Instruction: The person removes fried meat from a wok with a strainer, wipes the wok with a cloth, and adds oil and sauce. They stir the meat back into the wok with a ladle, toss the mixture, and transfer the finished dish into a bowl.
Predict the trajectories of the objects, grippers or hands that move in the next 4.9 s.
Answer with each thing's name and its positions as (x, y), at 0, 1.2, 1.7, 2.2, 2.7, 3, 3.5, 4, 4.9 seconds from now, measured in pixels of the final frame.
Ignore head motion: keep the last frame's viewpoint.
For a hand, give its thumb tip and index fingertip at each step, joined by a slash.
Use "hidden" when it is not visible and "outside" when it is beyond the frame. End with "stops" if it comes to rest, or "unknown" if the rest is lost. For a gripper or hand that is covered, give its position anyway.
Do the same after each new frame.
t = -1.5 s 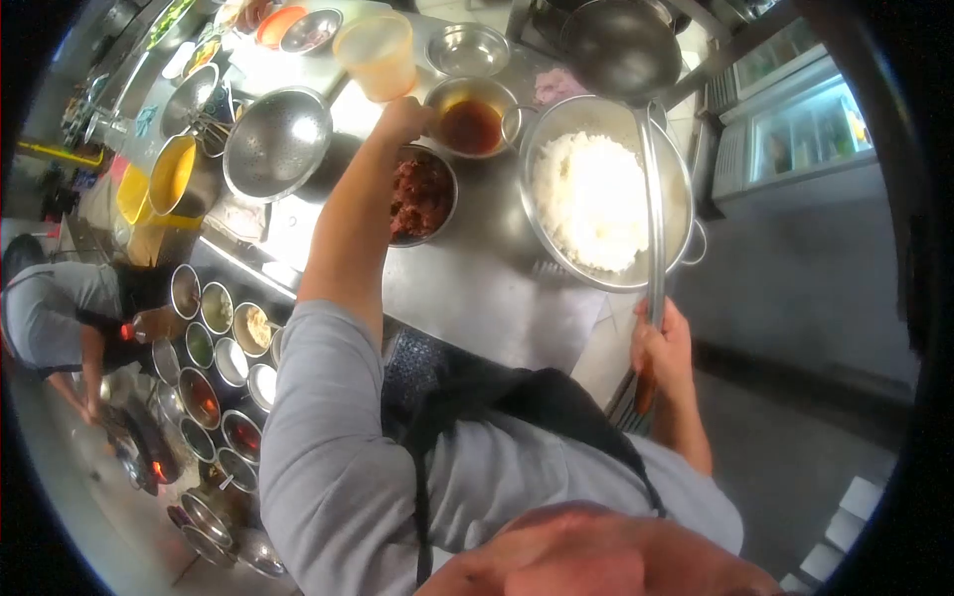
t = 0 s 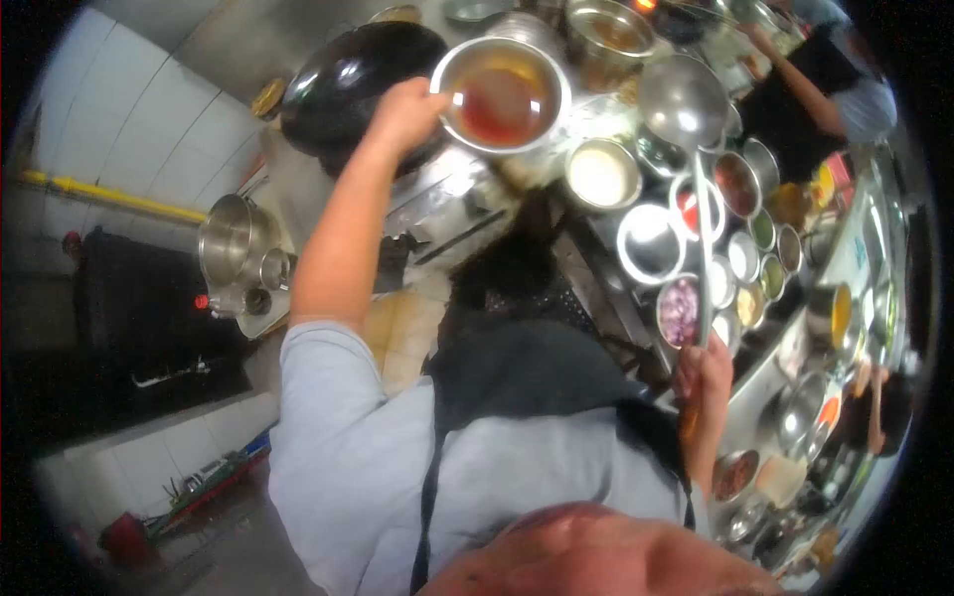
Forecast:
steel sauce bowl: (499, 94) (342, 48) (330, 21) (301, 14) (346, 61) (330, 66) (783, 347) (748, 531) (740, 518)
steel meat bowl: (733, 475) (733, 475) (733, 475) (733, 475) (733, 475) (733, 475) (733, 475) (733, 475) (736, 387)
long steel ladle with wooden grip: (698, 186) (473, 90) (470, 80) (448, 69) (445, 100) (482, 100) (807, 424) (709, 573) (810, 368)
fried meat pieces: (733, 477) (733, 477) (733, 477) (733, 477) (733, 477) (733, 477) (733, 477) (733, 477) (718, 389)
left hand: (449, 95)/(439, 100) (316, 60)/(312, 59) (299, 37)/(293, 32) (282, 38)/(276, 32) (311, 77)/(313, 68) (314, 78)/(306, 78) (755, 315)/(754, 311) (749, 505)/(745, 496) (702, 363)/(700, 363)
right hand: (694, 345)/(688, 330) (507, 186)/(506, 179) (522, 189)/(526, 177) (539, 155)/(540, 126) (522, 172)/(526, 155) (525, 220)/(521, 209) (712, 499)/(723, 470) (643, 585)/(655, 574) (736, 487)/(741, 459)

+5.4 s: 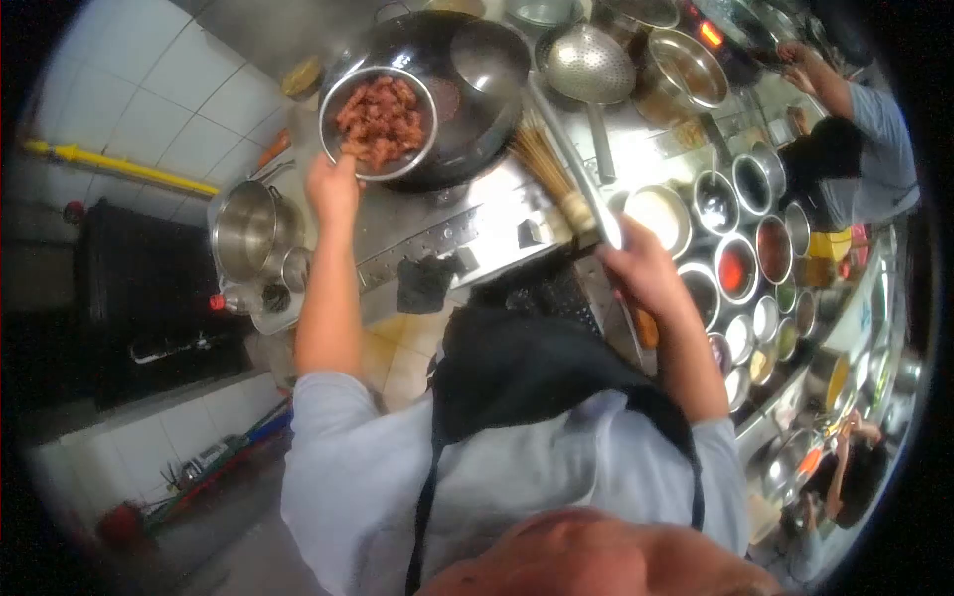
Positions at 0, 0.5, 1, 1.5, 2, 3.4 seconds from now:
steel meat bowl: (379, 124) (382, 55) (384, 31) (774, 509) (737, 575) (764, 571)
long steel ladle with wooden grip: (544, 116) (498, 92) (541, 94) (790, 467) (719, 563) (750, 273)
fried meat pieces: (380, 122) (418, 95) (440, 105) stops
left hand: (355, 151)/(356, 156) (377, 73)/(371, 69) (362, 61)/(359, 59) (749, 437)/(747, 434) (720, 537)/(720, 532) unknown
right hand: (608, 250)/(600, 221) (555, 176)/(560, 149) (598, 220)/(590, 191) (701, 546)/(715, 519) (651, 589)/(662, 577) (700, 417)/(698, 371)

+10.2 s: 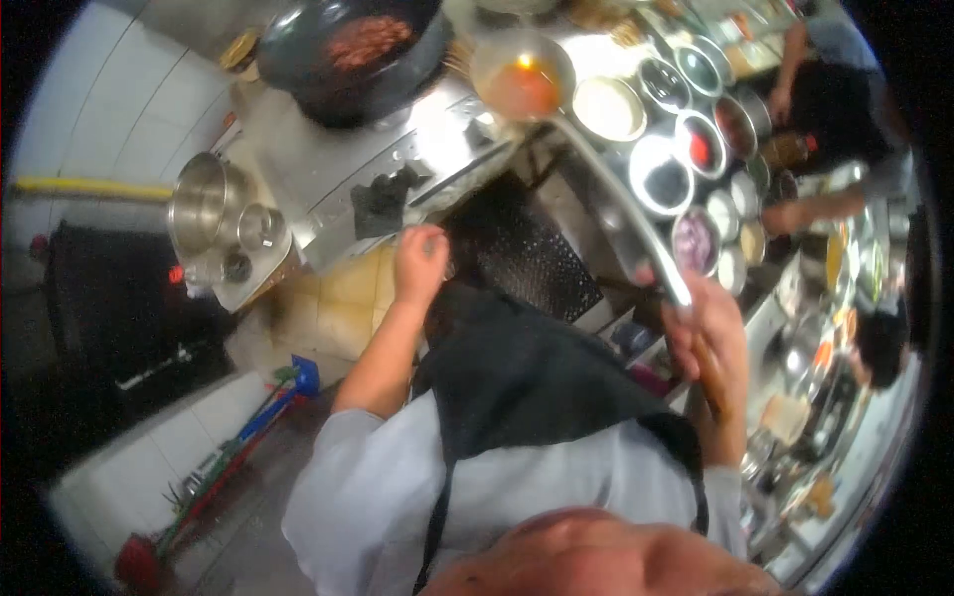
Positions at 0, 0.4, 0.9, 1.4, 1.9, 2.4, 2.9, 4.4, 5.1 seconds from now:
long steel ladle with wooden grip: (586, 155) (419, 26) (379, 20) (396, 53) (396, 53) (396, 53) (396, 53) (379, 43) (397, 11)
dark cloth: (383, 201) (388, 200) (387, 203) (385, 186) (337, 206) (344, 203) (362, 157) (381, 143) (390, 76)
left hand: (441, 237)/(435, 231) (369, 189)/(345, 190) (354, 184)/(357, 185) (369, 171)/(373, 162) (321, 184)/(331, 182) (333, 175)/(334, 182) (332, 138)/(350, 138) (366, 138)/(365, 120) (347, 55)/(364, 51)
right hand: (688, 305)/(653, 271) (477, 69)/(474, 46) (459, 41)/(440, 17) (528, 73)/(524, 81) (539, 142)/(528, 141) (537, 133)/(528, 133) (521, 199)/(507, 197) (444, 70)/(452, 50) (479, 16)/(471, 3)

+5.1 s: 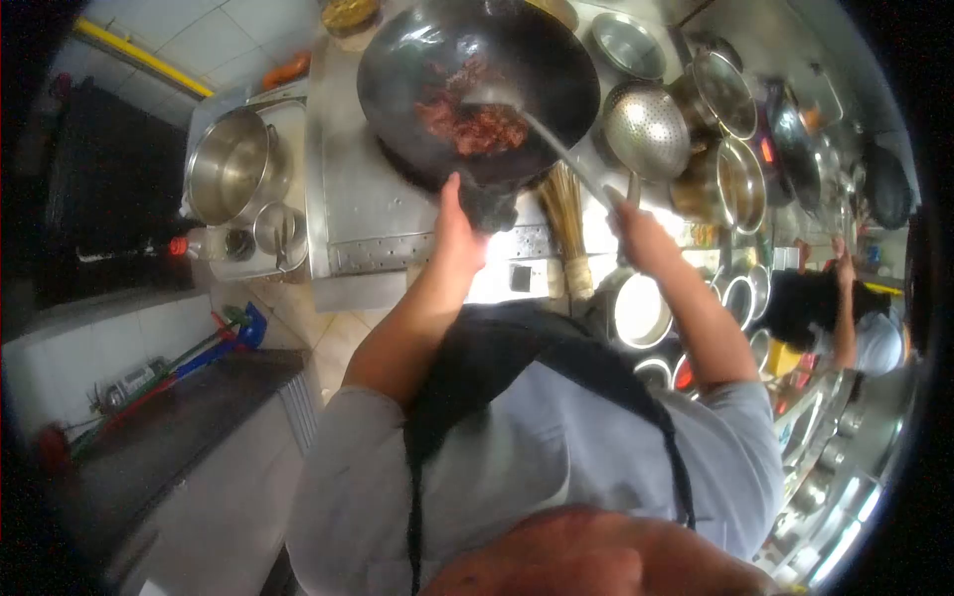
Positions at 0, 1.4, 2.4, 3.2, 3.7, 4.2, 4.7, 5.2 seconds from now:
long steel ladle with wooden grip: (540, 131) (520, 95) (517, 99) (527, 106) (534, 160) (565, 101) (522, 113) (540, 86)
fried meat pieces: (474, 119) (472, 98) (472, 105) (470, 102) (467, 107) (465, 99) stops
dark cloth: (489, 206) (501, 207) (504, 206) (499, 204) (501, 230) (494, 212) stops
left hand: (463, 172)/(482, 169) (486, 179)/(493, 181) (492, 179)/(499, 180) (485, 174)/(490, 174) (487, 217)/(494, 216) (481, 187)/(481, 186) (481, 178)/(485, 179) (483, 167)/(487, 166)
right hand: (610, 211)/(612, 181) (581, 187)/(584, 158) (582, 176)/(581, 150) (589, 180)/(591, 153) (614, 248)/(612, 219) (615, 219)/(622, 185) (597, 203)/(592, 164) (582, 175)/(587, 144)

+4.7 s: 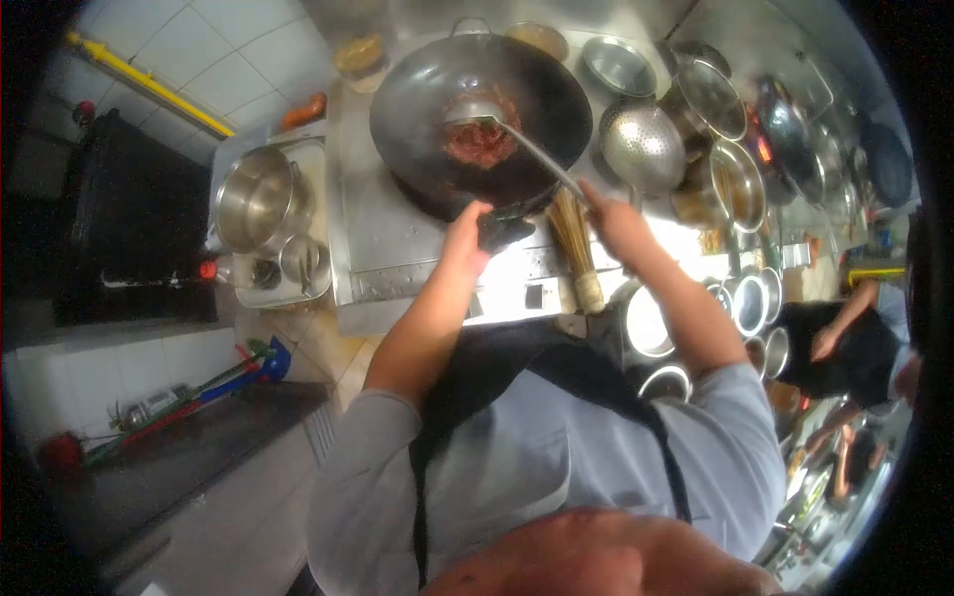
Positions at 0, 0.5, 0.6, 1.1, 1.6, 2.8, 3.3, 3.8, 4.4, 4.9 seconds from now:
long steel ladle with wooden grip: (519, 139) (533, 111) (532, 102) (541, 195) (542, 202) (523, 136) (539, 156) (507, 130) (536, 126) (551, 154)
fried meat pieces: (480, 134) (477, 128) (476, 130) (476, 136) (480, 135) (489, 119) (506, 123) (479, 127) (488, 136) (493, 143)
large black wok: (480, 122) (481, 116) (482, 116) (477, 140) (478, 159) (484, 116) (496, 113) (480, 119) (489, 121) (489, 127)
dark cloth: (504, 232) (500, 225) (501, 222) (502, 251) (506, 288) (497, 231) (496, 225) (503, 230) stops
left hand: (487, 201)/(492, 202) (487, 189)/(492, 189) (486, 188)/(493, 187) (485, 228)/(491, 233) (491, 257)/(497, 256) (486, 199)/(491, 200) (485, 190)/(496, 195) (490, 200)/(500, 201) (499, 203)/(502, 201) (499, 210)/(502, 207)
right hand: (594, 214)/(586, 178) (578, 189)/(581, 161) (571, 178)/(576, 153) (641, 263)/(631, 225) (642, 271)/(628, 234) (588, 203)/(583, 168) (592, 228)/(594, 193) (579, 202)/(574, 174) (591, 195)/(586, 164) (620, 227)/(610, 194)

